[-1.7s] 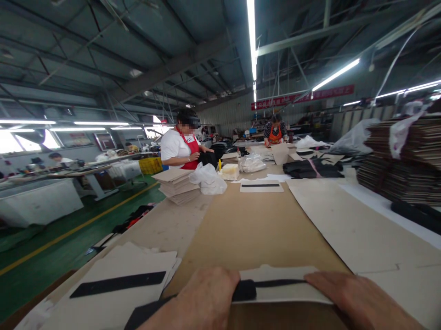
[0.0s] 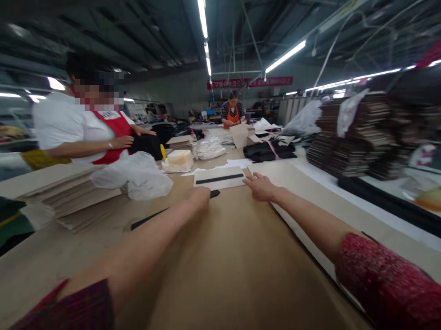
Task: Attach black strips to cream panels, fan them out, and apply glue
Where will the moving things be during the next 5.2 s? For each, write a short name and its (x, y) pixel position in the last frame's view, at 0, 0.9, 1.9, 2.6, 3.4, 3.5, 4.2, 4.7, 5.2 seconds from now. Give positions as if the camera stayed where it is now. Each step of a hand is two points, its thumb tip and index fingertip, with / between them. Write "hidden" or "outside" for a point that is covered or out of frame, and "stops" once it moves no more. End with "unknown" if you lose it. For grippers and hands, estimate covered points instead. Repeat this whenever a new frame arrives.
cream panel with tab: hidden (376, 283) outside outside stops
right hand: (255, 192)/(245, 182) outside unknown

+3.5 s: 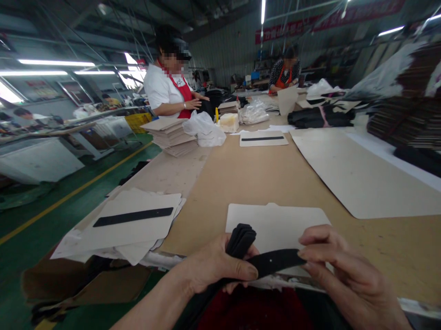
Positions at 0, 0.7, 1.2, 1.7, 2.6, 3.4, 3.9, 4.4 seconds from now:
bundle of black strips: (231, 259) (216, 274) (216, 229) (218, 230) (221, 231) (229, 229) stops
black strip: (274, 261) (289, 269) (278, 229) (279, 227) stops
left hand: (263, 273)/(258, 269) (234, 300)/(234, 296) (236, 232)/(230, 235) (235, 231)/(231, 233) (237, 229)/(234, 228) (235, 230)/(233, 231) (234, 229)/(232, 227) (233, 232)/(237, 224)
right hand: (306, 256)/(300, 256) (346, 262)/(341, 254) (325, 231)/(324, 231) stops

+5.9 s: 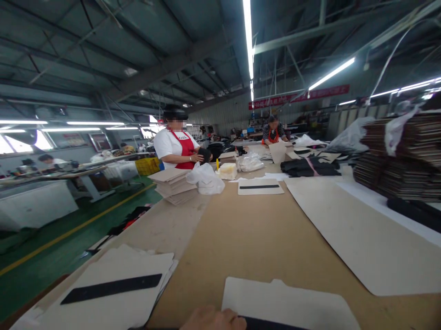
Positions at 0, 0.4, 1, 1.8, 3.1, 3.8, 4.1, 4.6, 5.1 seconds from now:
bundle of black strips: hidden (222, 225) (228, 200) (239, 206) (223, 318) outside outside (283, 328) outside
cream panel with tab: (286, 313) (278, 221) (258, 188) stops
black strip: hidden (278, 219) (258, 190) stops
cream panel with tab: (378, 255) (378, 255) (378, 255) (378, 255) (313, 329) (319, 319) stops

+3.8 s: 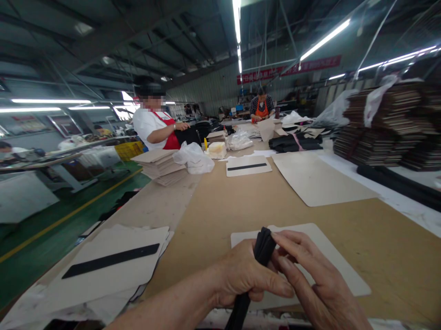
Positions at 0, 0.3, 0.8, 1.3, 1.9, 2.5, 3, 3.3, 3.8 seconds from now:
bundle of black strips: (255, 270) (258, 266) (263, 264) (265, 266) (258, 271) (224, 269) (229, 256) stops
black strip: hidden hidden hidden hidden (288, 273) (288, 278) (282, 257) stops
left hand: (302, 304)/(287, 272) (303, 293)/(293, 266) (306, 283)/(286, 269) (304, 282)/(284, 268) (297, 299)/(285, 287) (246, 284)/(242, 295) (246, 258)/(241, 263) stops
right hand: (283, 261)/(270, 237) (285, 259)/(273, 236) (286, 257)/(273, 237) (290, 260)/(283, 247) (305, 265)/(295, 260) (345, 270)/(344, 269) (325, 244)/(328, 244) stops

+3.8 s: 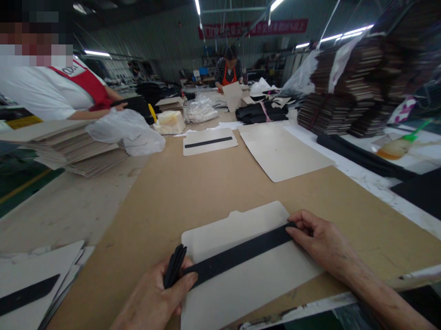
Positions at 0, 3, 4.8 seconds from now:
bundle of black strips: (172, 273) (187, 277) (138, 192)
cream panel with tab: (246, 260) (246, 260) (225, 171)
black strip: (240, 254) (250, 249) (229, 171)
left hand: (196, 269)/(191, 275) (190, 274)/(194, 263) (153, 194)/(169, 195)
right hand: (289, 227)/(289, 225) (290, 232)/(293, 231) (260, 163)/(244, 164)

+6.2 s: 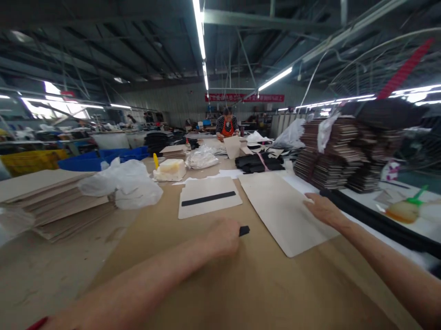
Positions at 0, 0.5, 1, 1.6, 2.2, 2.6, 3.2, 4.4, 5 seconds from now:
bundle of black strips: (217, 237) (259, 256) outside hidden hidden hidden hidden outside outside
cream panel with tab: (296, 225) (300, 233) outside outside stops
left hand: (231, 241)/(234, 239) (274, 269)/(272, 249) outside unknown
right hand: (305, 202)/(302, 196) (329, 227)/(328, 225) outside unknown

